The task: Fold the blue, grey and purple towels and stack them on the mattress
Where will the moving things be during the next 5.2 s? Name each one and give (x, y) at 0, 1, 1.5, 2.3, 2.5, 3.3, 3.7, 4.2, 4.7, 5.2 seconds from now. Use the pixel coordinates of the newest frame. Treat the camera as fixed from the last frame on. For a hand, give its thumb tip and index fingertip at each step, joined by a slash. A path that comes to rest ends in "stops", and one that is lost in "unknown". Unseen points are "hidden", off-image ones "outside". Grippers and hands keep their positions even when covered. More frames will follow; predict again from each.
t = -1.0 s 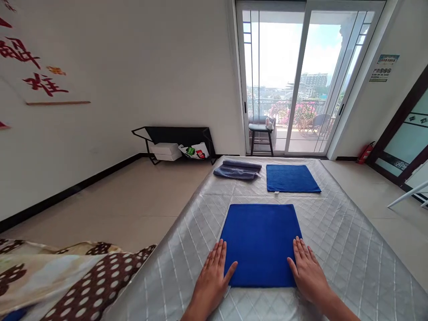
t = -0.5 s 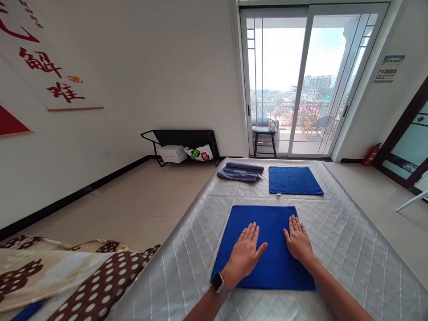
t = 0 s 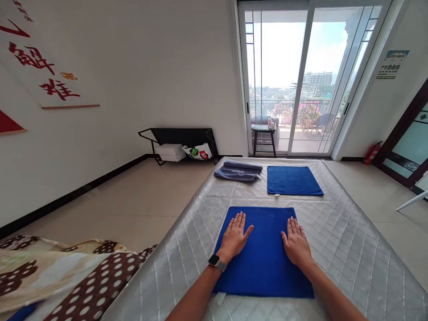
left hand: (251, 227)/(244, 214) (263, 228)/(259, 214) (256, 217)/(252, 206) (275, 221)/(271, 209) (245, 215)/(240, 205) (256, 218)/(250, 208) (243, 215)/(236, 205) (241, 214)/(236, 204) (264, 244)/(262, 227) (212, 266)/(217, 261)
right hand: (281, 230)/(287, 218) (281, 215)/(286, 205) (281, 215)/(286, 205) (282, 215)/(286, 205) (281, 215)/(286, 205) (281, 214)/(286, 205) (283, 215)/(286, 205) (284, 234)/(289, 221) (284, 235)/(288, 221) (289, 247)/(283, 244)

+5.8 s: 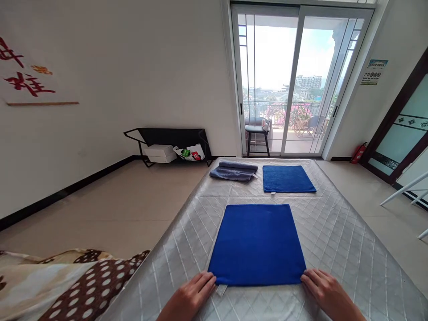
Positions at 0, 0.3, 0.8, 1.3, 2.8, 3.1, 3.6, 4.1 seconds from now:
bright blue towel: (257, 242) (257, 241) (257, 243) (293, 260) (287, 178) stops
grey-blue towel: (234, 171) (234, 171) (234, 171) (234, 171) (234, 171) (234, 171) (233, 171) (226, 206)
left hand: (207, 288)/(218, 281) (212, 285)/(218, 277) (206, 275)/(217, 272) (232, 207)/(236, 206) (267, 191)/(268, 194) (252, 205)/(257, 204) (219, 225)/(225, 224) (234, 222)/(230, 214)
right hand: (307, 276)/(299, 280) (309, 274)/(298, 273) (315, 265)/(301, 258) (361, 206)/(349, 197) (314, 191)/(311, 191) (303, 188)/(300, 188) (248, 178)/(247, 176) (227, 206)/(231, 213)

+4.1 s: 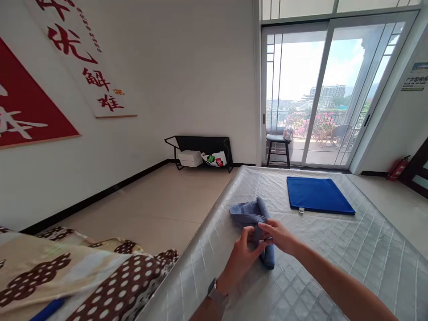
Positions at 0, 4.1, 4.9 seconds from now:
grey-blue towel: (255, 223) (289, 288) (291, 283)
left hand: (264, 242)/(258, 231) (210, 238)/(211, 236) (229, 226)/(229, 218)
right hand: (258, 224)/(261, 231) (367, 241)/(370, 248) (362, 236)/(356, 232)

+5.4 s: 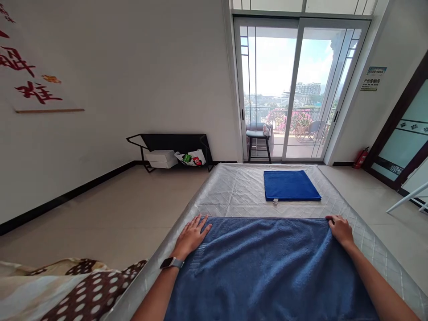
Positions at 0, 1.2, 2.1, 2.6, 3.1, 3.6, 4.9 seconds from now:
right hand: (329, 218)/(324, 216) (286, 220)/(284, 211) (322, 226)/(320, 217) (322, 222)/(322, 214) (269, 229)/(270, 217) (319, 222)/(322, 213) (297, 238)/(295, 226)

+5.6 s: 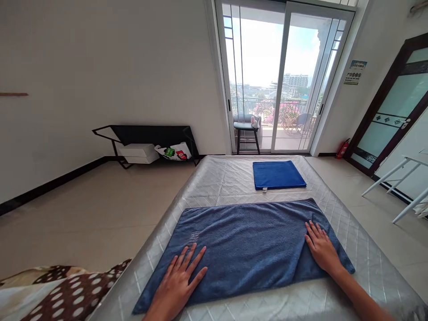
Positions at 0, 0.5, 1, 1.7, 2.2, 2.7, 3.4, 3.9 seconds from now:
left hand: (201, 269)/(204, 249) (195, 271)/(199, 251) (192, 271)/(194, 251) (185, 270)/(187, 251) (201, 220)/(201, 210) (202, 220)/(200, 209) (202, 217)/(200, 207) (203, 214)/(198, 206)
right hand: (306, 236)/(304, 223) (304, 253)/(301, 235) (331, 246)/(328, 239) (336, 241)/(337, 235) (255, 219)/(253, 208) (304, 205)/(302, 199) (295, 206)/(291, 200) (304, 204)/(302, 197)

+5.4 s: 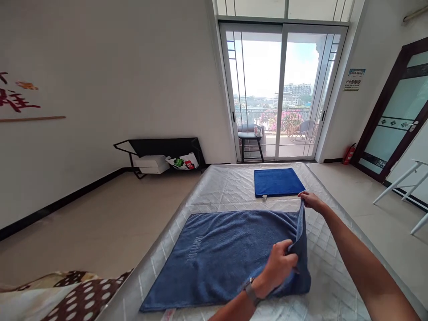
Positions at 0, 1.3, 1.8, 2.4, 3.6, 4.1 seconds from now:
grey-blue towel: (237, 255) (214, 261) (210, 259) (228, 245) (289, 251) (261, 253)
right hand: (297, 195)/(297, 197) (192, 215)/(188, 217) (201, 199)/(200, 199) (286, 182)/(284, 179) (353, 170)/(357, 168) (242, 203)/(244, 195)

